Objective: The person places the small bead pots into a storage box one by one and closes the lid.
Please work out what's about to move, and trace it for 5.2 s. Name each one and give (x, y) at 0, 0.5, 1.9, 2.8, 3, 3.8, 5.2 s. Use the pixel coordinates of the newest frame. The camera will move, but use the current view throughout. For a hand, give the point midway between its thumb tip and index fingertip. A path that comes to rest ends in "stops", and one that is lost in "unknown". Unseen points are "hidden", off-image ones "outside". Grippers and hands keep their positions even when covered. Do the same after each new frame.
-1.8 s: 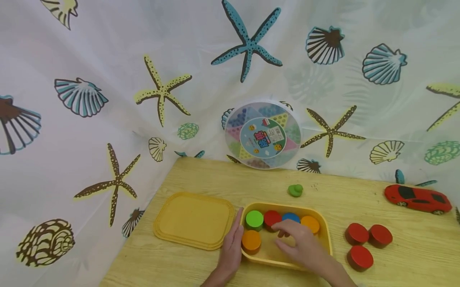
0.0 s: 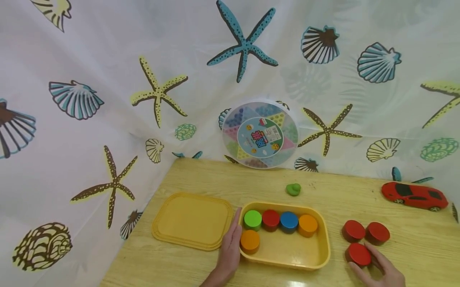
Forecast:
red bead pot: (358, 255) (358, 256) (307, 235) (273, 241) stops
right hand: (330, 239) (329, 240) (284, 225) (255, 232) (254, 231) (294, 206) (348, 222)

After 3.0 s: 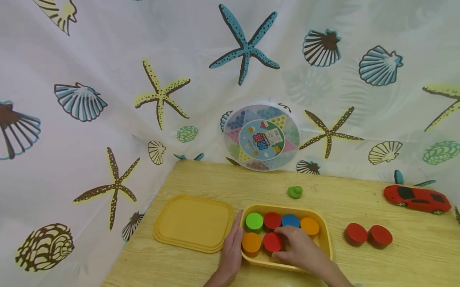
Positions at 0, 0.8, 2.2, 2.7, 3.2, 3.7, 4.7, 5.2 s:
red bead pot: (379, 237) (379, 237) (380, 237) (385, 234) (373, 230) (333, 229) (293, 245) (291, 247)
right hand: (256, 234) (296, 209) (350, 225) (355, 223) (343, 218) (307, 219) (272, 237) (271, 236)

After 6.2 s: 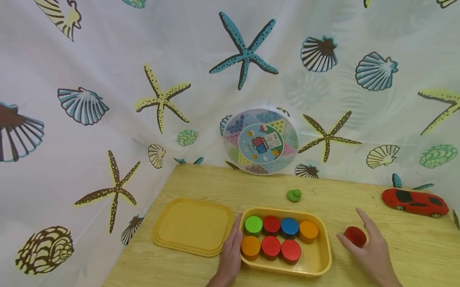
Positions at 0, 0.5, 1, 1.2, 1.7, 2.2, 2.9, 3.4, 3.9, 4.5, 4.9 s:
red bead pot: (354, 237) (354, 238) (354, 238) (354, 238) (348, 234) (335, 235) (314, 248) stops
left hand: (228, 212) (228, 212) (228, 212) (228, 212) (228, 212) (228, 212) (228, 212) (229, 212) (229, 212) (185, 199) (156, 199)
right hand: (322, 212) (328, 224) (327, 226) (328, 225) (323, 222) (308, 222) (288, 239) (289, 242) (280, 232) (225, 264) (207, 261)

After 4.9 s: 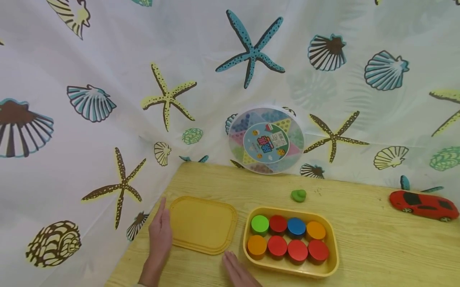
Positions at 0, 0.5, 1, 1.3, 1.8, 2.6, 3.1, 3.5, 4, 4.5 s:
yellow box lid: (198, 225) (198, 225) (198, 224) (197, 225) (186, 224) (214, 203) (278, 202) (298, 207) (297, 226) hidden
left hand: (161, 196) (156, 200) (160, 200) (160, 200) (143, 199) (160, 189) (213, 185) (234, 188) (239, 202) unknown
right hand: (211, 259) (208, 242) (205, 232) (205, 231) (198, 231) (246, 200) (307, 198) (322, 197) (314, 206) unknown

